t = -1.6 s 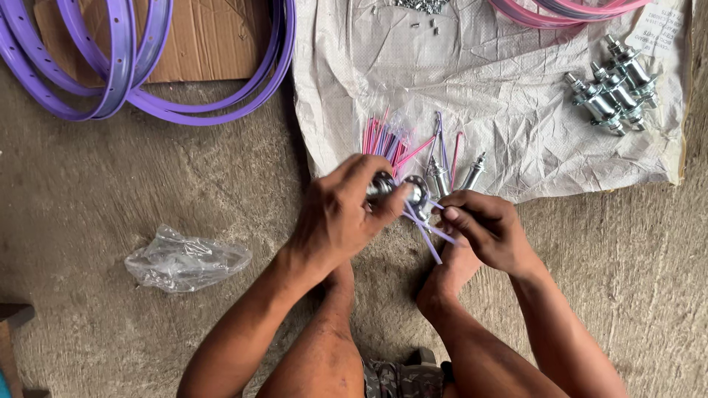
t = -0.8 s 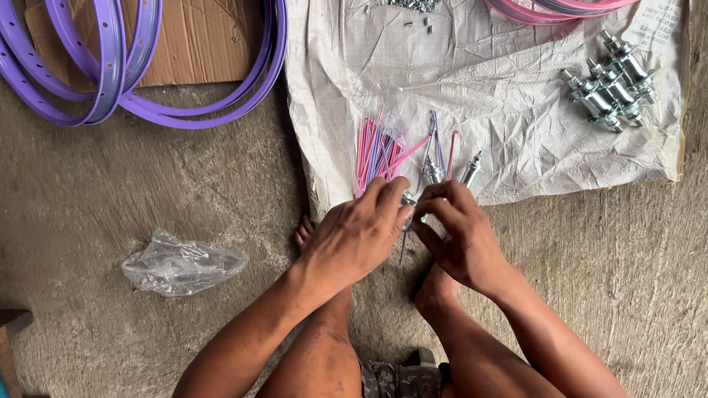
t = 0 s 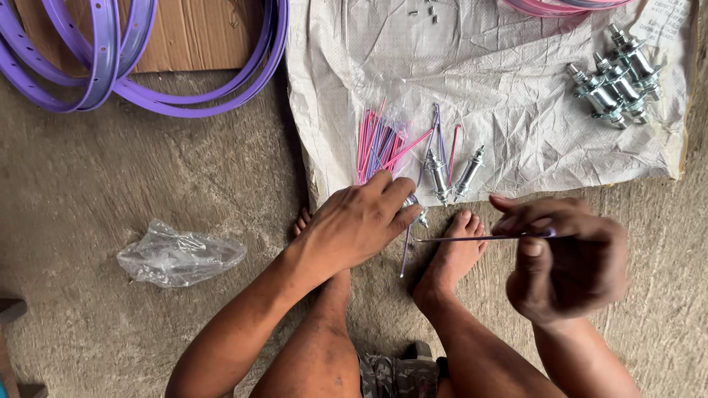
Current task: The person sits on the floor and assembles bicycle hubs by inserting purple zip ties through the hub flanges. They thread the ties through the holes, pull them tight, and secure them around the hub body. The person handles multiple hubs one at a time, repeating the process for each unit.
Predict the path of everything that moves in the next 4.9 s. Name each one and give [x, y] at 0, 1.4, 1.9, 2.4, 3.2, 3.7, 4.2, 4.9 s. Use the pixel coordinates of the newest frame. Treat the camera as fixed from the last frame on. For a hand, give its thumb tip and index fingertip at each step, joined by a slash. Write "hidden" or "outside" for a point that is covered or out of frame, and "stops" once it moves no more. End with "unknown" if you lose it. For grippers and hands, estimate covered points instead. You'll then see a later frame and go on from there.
silver bicycle hub: [407, 201] [388, 179] [396, 180] [395, 176] [400, 208] [393, 230] [402, 194] [409, 199]
purple spoke: hidden hidden hidden hidden [441, 220] [427, 242] [429, 208] hidden
left hand: [415, 213]/[404, 187] [407, 179]/[391, 156] [384, 161]/[378, 167] [373, 149]/[368, 167] [366, 192]/[369, 200] [372, 204]/[379, 216] [372, 162]/[365, 188] [376, 165]/[377, 191]
right hand: [537, 233]/[550, 223] [430, 195]/[432, 171] [403, 206]/[402, 185] [401, 194]/[403, 182] [456, 231]/[443, 230] [444, 245]/[438, 242] [446, 218]/[457, 206] [463, 220]/[475, 215]

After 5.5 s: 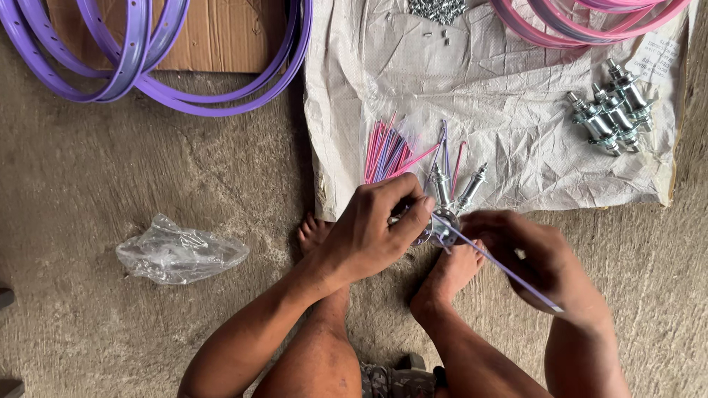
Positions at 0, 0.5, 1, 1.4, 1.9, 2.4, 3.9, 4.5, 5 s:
silver bicycle hub: [438, 224] [426, 223] [415, 204] [421, 201] [403, 182] [421, 213] [423, 241] [420, 236] [416, 234]
purple spoke: hidden hidden hidden hidden [433, 208] [438, 226] [542, 252] [455, 261] [427, 245]
left hand: [431, 203]/[417, 218] [425, 193]/[411, 210] [410, 174]/[394, 198] [403, 166]/[388, 190] [385, 154]/[374, 181] [409, 180]/[399, 201] [429, 262]/[430, 223] [434, 262]/[426, 214] [424, 261]/[421, 209]
right hand: [479, 243]/[465, 222] [420, 262]/[432, 241] [443, 234]/[452, 203] [415, 223]/[428, 188] [438, 223]/[435, 214] [449, 233]/[450, 227] [551, 261]/[556, 243] [456, 261]/[463, 256] [431, 255]/[442, 243]

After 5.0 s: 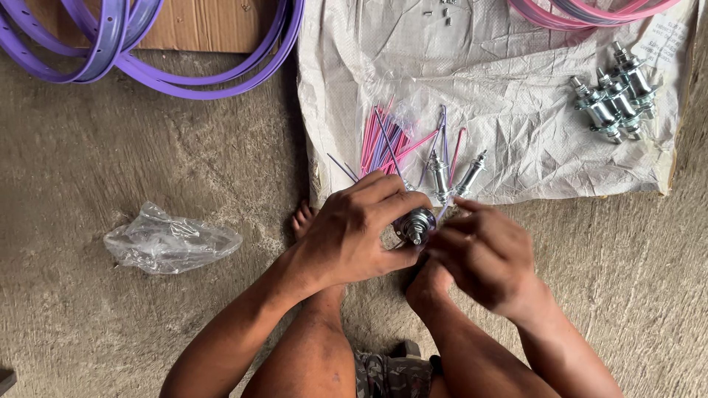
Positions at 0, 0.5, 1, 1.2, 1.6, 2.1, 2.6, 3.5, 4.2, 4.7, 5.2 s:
silver bicycle hub: [415, 226] [416, 216] [403, 228] [406, 225] [405, 227] [405, 234] [420, 240] [443, 245] [413, 242] [407, 233] [358, 201]
purple spoke: hidden hidden hidden hidden hidden hidden [433, 262] [563, 287] [425, 261] hidden hidden
left hand: [423, 254]/[421, 200] [399, 252]/[419, 228] [404, 254]/[394, 200] [401, 242]/[404, 206] [397, 250]/[413, 210] [411, 257]/[406, 209] [420, 276]/[420, 229] [442, 281]/[452, 260] [419, 261]/[411, 222] [403, 257]/[402, 219] [360, 210]/[352, 190]
right hand: [431, 248]/[443, 236] [431, 189]/[416, 176] [430, 229]/[419, 213] [432, 229]/[431, 196] [409, 232]/[397, 208] [423, 234]/[413, 217] [446, 264]/[450, 246] [558, 282]/[566, 274] [435, 263]/[431, 246] [454, 234]/[466, 209] [423, 155]/[428, 148]

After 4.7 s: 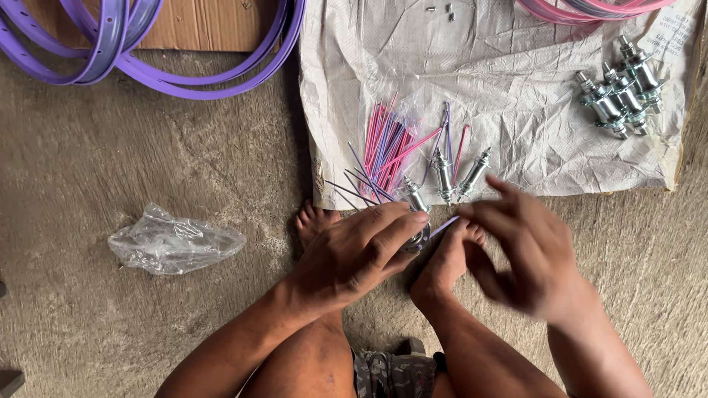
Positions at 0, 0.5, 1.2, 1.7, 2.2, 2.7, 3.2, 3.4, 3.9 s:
silver bicycle hub: [415, 235] [364, 202] [375, 205] [400, 219] [405, 225] [399, 215] [408, 216] [407, 217] [394, 207]
purple spoke: [435, 144] [435, 144] [433, 158] [491, 211] [433, 252] [424, 242] [413, 222] hidden hidden
left hand: [410, 259]/[410, 222] [366, 211]/[358, 191] [373, 215]/[383, 192] [396, 229]/[413, 209] [413, 235]/[414, 212] [398, 230]/[394, 186] [415, 241]/[403, 193] [401, 224]/[400, 189] [394, 218]/[401, 168]
right hand: [462, 235]/[474, 211] [427, 154]/[432, 146] [439, 131]/[445, 135] [503, 203]/[503, 204] [428, 250]/[437, 240] [419, 255]/[422, 231] [414, 250]/[421, 235] [465, 198]/[473, 194] [461, 137]/[471, 136]

